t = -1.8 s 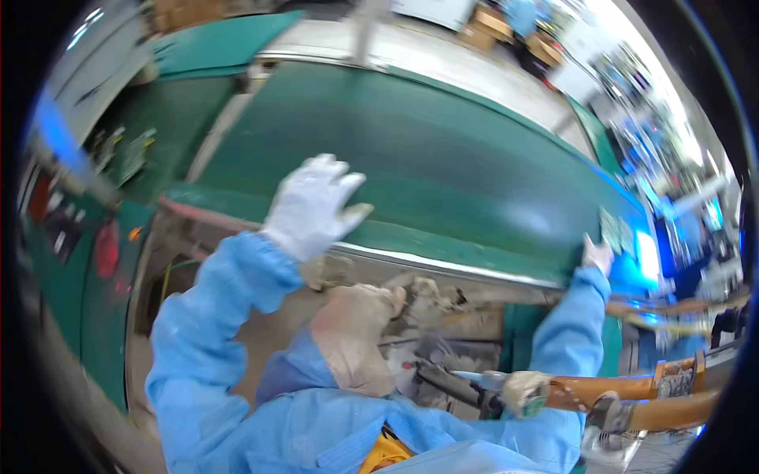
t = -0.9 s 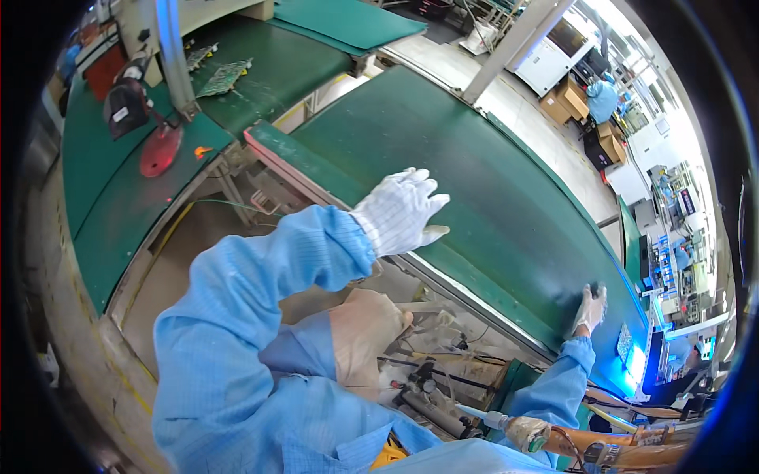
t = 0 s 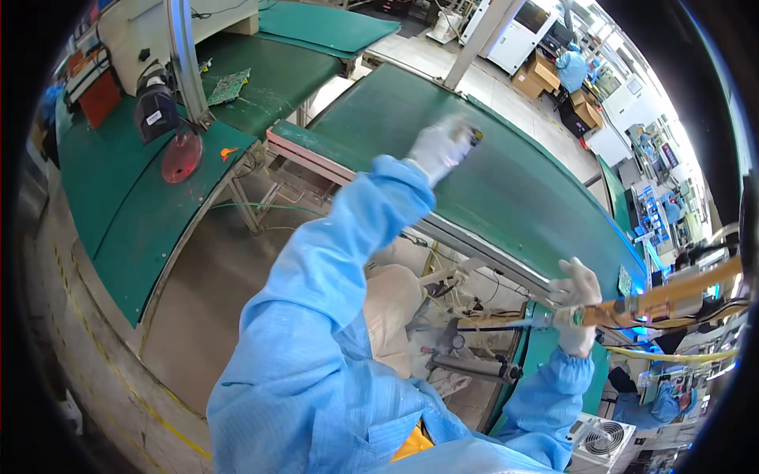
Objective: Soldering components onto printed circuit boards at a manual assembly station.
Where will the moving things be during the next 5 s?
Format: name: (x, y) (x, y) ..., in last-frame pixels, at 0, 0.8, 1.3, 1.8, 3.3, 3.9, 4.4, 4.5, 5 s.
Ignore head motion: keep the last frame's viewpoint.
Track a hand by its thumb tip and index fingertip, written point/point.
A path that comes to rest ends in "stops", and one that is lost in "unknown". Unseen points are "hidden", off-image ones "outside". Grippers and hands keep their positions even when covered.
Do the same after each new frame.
cream and green circuit board: (466, 136) (200, 192) (173, 191) (164, 181) (406, 271) (430, 302) stops
orange glue dispenser with blue nozzle: (570, 318) (563, 282) (561, 280) (566, 281) (529, 270) (524, 268) (519, 273) (521, 273) (534, 272)
left hand: (467, 131)/(466, 121) (203, 199)/(197, 170) (170, 191)/(175, 179) (157, 179)/(163, 169) (403, 273)/(419, 237) (422, 312)/(434, 277) (418, 318)/(430, 283) (417, 317)/(432, 284) (402, 326)/(415, 289)
right hand: (572, 279)/(576, 261) (602, 259)/(590, 229) (600, 255)/(589, 227) (587, 265)/(594, 237) (572, 237)/(554, 215) (571, 238)/(541, 212) (574, 243)/(537, 218) (574, 247)/(537, 218) (579, 246)/(549, 218)

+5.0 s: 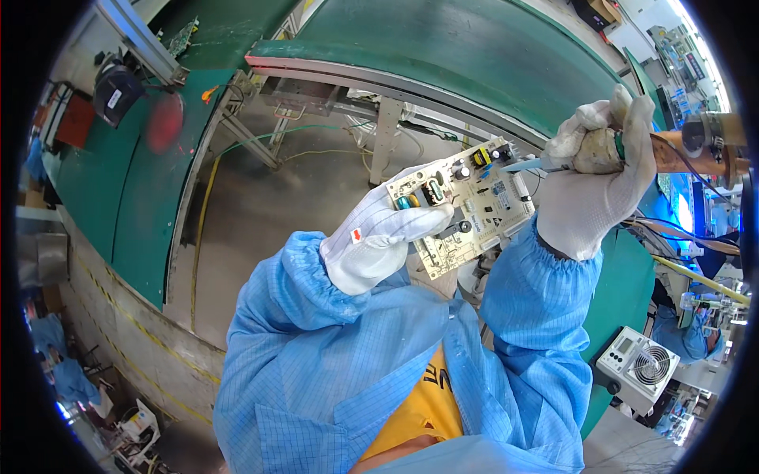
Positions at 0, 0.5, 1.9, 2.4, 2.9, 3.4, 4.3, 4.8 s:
cream and green circuit board: (463, 206) (464, 216) (451, 201) (446, 195) (446, 198) (406, 153) (223, 20) (198, 39)
orange glue dispenser with blue nozzle: (599, 152) (594, 153) (606, 159) (603, 167) (610, 164) (630, 193) (629, 232) (629, 232)
left hand: (437, 237)/(445, 187) (447, 225)/(457, 182) (423, 198)/(440, 179) (415, 185)/(436, 171) (414, 189)/(437, 179) (381, 176)/(389, 141) (217, 42)/(210, 26) (424, 59)/(433, 28)
right hand: (649, 121)/(603, 83) (639, 116)/(604, 84) (661, 142)/(617, 111) (651, 139)/(616, 109) (667, 146)/(614, 111) (685, 185)/(652, 147) (572, 139)/(579, 135) (569, 136)/(576, 134)

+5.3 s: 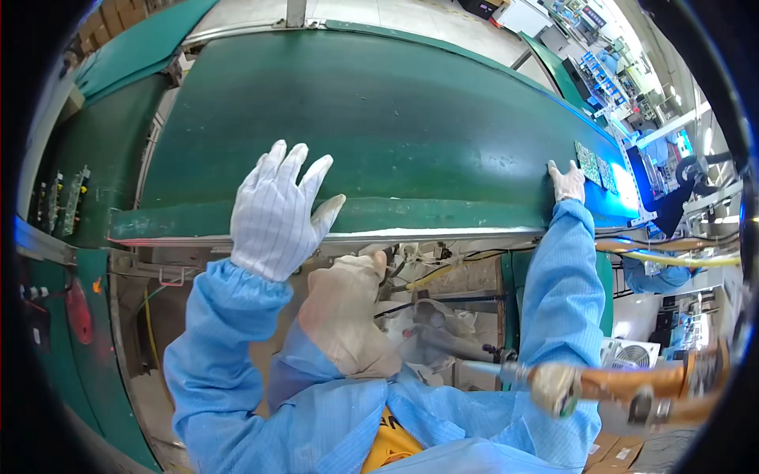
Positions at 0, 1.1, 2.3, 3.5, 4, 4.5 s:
cream and green circuit board: (587, 162) (517, 135) (135, 308) (91, 370) (81, 354) (217, 378)
orange glue dispenser with blue nozzle: (554, 386) (554, 386) (549, 377) (542, 321) (538, 324) (490, 388)
left hand: (336, 199)/(325, 160) (337, 190)/(314, 138) (133, 312)/(134, 269) (89, 369)/(87, 347) (76, 359)/(73, 342) (218, 378)/(217, 328)
right hand: (550, 164)/(573, 162) (487, 141)/(507, 128) (622, 410)/(621, 246) (613, 288)/(575, 225) (609, 295)/(575, 226) (578, 367)/(524, 274)

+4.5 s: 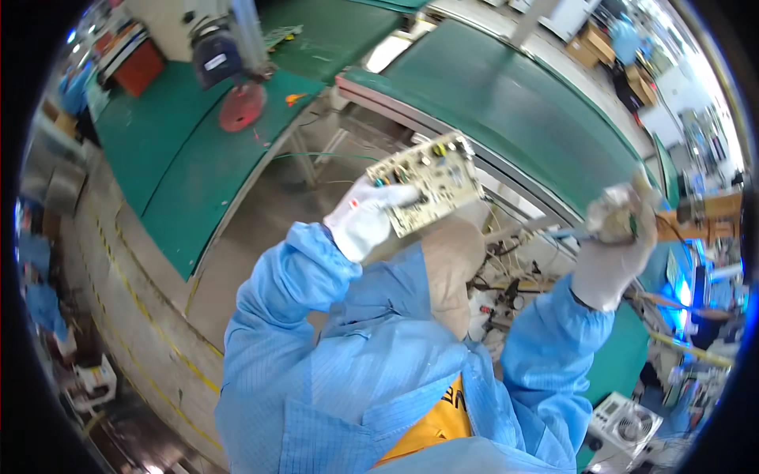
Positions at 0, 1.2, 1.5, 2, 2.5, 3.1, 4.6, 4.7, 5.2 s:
cream and green circuit board: (426, 184) (510, 262) (503, 258) (502, 264) (497, 258) (495, 255) (349, 51) (324, 44) (315, 34)
orange glue dispenser with blue nozzle: (614, 225) (615, 231) (616, 226) (613, 227) (616, 229) (621, 232) (637, 275) (631, 277) (633, 307)
left hand: (414, 191)/(430, 167) (512, 265)/(519, 246) (501, 255)/(511, 241) (497, 254)/(507, 234) (485, 244)/(499, 235) (485, 237)/(500, 233) (343, 68)/(349, 54) (330, 47)/(319, 28) (304, 39)/(299, 20)
right hand: (652, 204)/(633, 165) (660, 221)/(626, 182) (657, 208)/(627, 182) (651, 200)/(624, 179) (650, 211)/(627, 188) (659, 230)/(634, 194) (666, 250)/(642, 237) (660, 239)/(636, 231) (619, 230)/(609, 246)

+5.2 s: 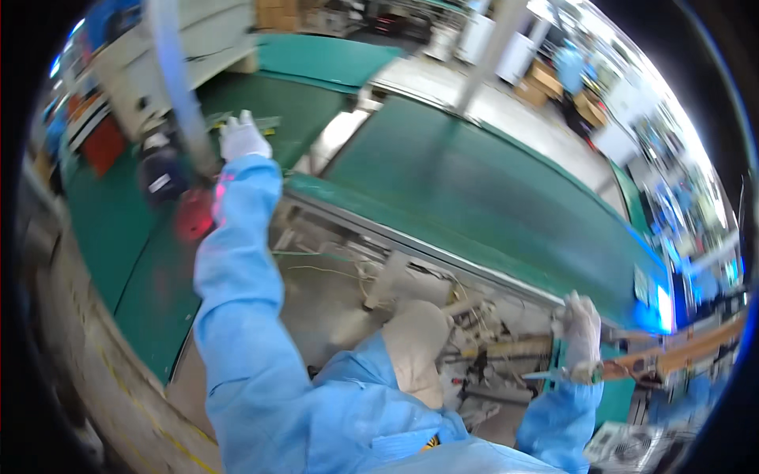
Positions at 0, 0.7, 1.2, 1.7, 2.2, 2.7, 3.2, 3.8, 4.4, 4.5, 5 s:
cream and green circuit board: (261, 124) (237, 130) stops
cream and green circuit board: (640, 284) (640, 284) (638, 282) (634, 278) (542, 229) (533, 224) (362, 223) (196, 257) (181, 252) (176, 248) (179, 245)
orange glue dispenser with blue nozzle: (585, 372) (585, 372) (585, 372) (585, 372) (585, 372) (585, 372) (585, 341) (582, 319) (584, 320) stops
left hand: (249, 134)/(244, 113) (458, 241)/(471, 214) (443, 239)/(466, 215) (443, 236)/(466, 215) (481, 235)/(481, 195) (546, 251)/(538, 230) (337, 220)/(348, 204) (184, 254)/(193, 241) (169, 249)/(176, 238) (161, 247)/(168, 235) (163, 243)/(170, 229)
right hand: (578, 295)/(569, 312) (610, 280)/(625, 284) (622, 285)/(633, 287) (621, 267)/(634, 270) (536, 243)/(555, 221) (610, 290)/(601, 273) (621, 324)/(607, 283) (615, 299)/(605, 263) (618, 299)/(603, 268) (618, 298)/(603, 270) (614, 305)/(605, 277)

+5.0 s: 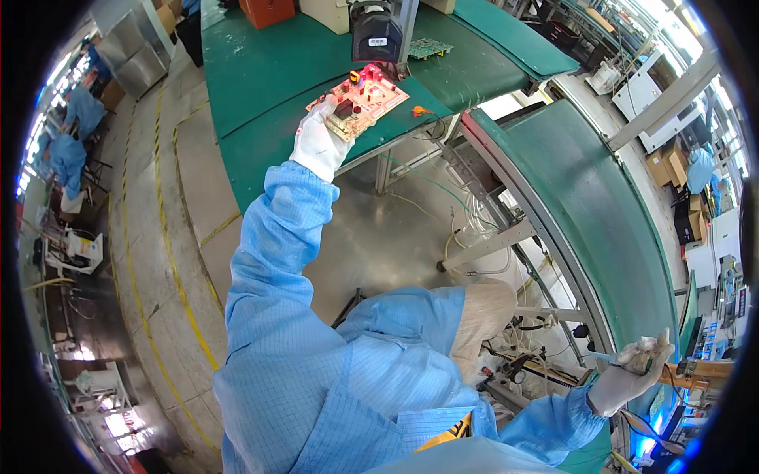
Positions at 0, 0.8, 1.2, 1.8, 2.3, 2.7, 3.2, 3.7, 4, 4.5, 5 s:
cream and green circuit board: (358, 103) (552, 323) (553, 338) (550, 334) (552, 336) (550, 338) (552, 331) (546, 326) (547, 319) (545, 318) (529, 295)
orange glue dispenser with blue nozzle: (637, 361) (634, 327) (629, 336) (633, 343) (630, 340) (632, 343) (630, 345) (634, 350) (628, 356) (632, 358) (630, 372)
left hand: (329, 98)/(340, 91) (534, 319)/(543, 317) (543, 337)/(556, 318) (537, 327)/(548, 318) (545, 327)/(554, 318) (544, 327)/(553, 321) (542, 314)/(553, 311) (537, 308)/(545, 308) (538, 296)/(548, 301) (536, 298)/(547, 300) (516, 292)/(532, 289)
right hand: (665, 354)/(667, 331) (674, 316)/(660, 286) (667, 325)/(657, 299) (670, 333)/(656, 304) (659, 326)/(655, 310) (663, 331)/(651, 310) (658, 330)/(652, 315) (662, 345)/(660, 319) (643, 334)/(663, 319) (650, 336)/(661, 321) (667, 392)/(663, 352)

